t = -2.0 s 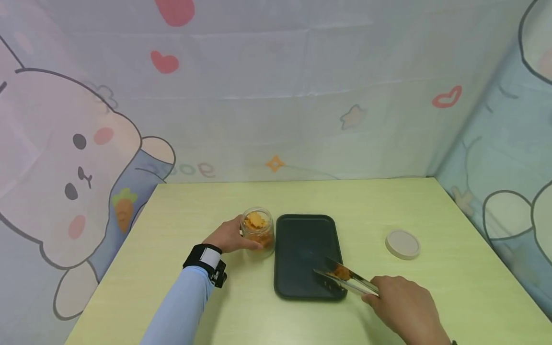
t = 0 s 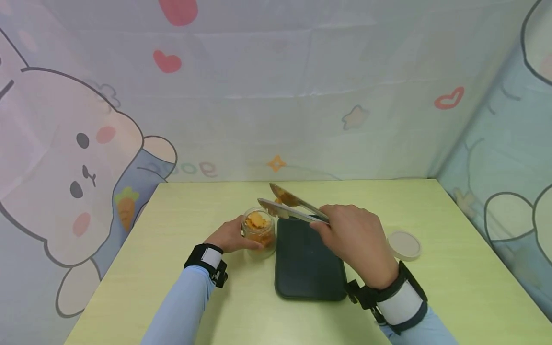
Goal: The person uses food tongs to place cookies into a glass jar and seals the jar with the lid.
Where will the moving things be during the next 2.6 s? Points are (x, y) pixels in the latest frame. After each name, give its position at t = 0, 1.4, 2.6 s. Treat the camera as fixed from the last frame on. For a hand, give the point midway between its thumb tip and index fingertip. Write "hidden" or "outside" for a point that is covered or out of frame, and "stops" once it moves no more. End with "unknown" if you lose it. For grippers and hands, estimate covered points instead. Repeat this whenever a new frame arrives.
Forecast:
metal food tongs: (302, 210) (289, 213) (326, 222)
small orange cookie: (285, 200) (259, 221) hidden
right hand: (324, 226) (309, 224) (340, 233)

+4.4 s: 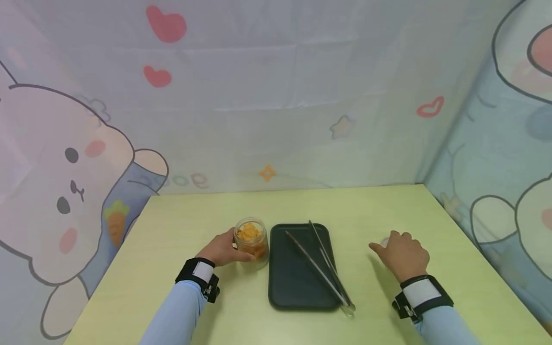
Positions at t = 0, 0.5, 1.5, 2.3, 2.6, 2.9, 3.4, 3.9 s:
glass jar of cookies: (252, 241) (252, 241) (252, 241) (252, 241) (252, 241) (251, 241) (258, 242) (277, 246)
round beige jar lid: (388, 245) (388, 245) (388, 248) (365, 238) (351, 238) (339, 240) (328, 242) (310, 241)
left hand: (259, 238) (259, 238) (258, 239) (260, 239) (261, 238) (261, 238) (267, 241) (278, 243)
right hand: (380, 241) (382, 232) (383, 240) (361, 228) (348, 227) (337, 230) (328, 230) (313, 229)

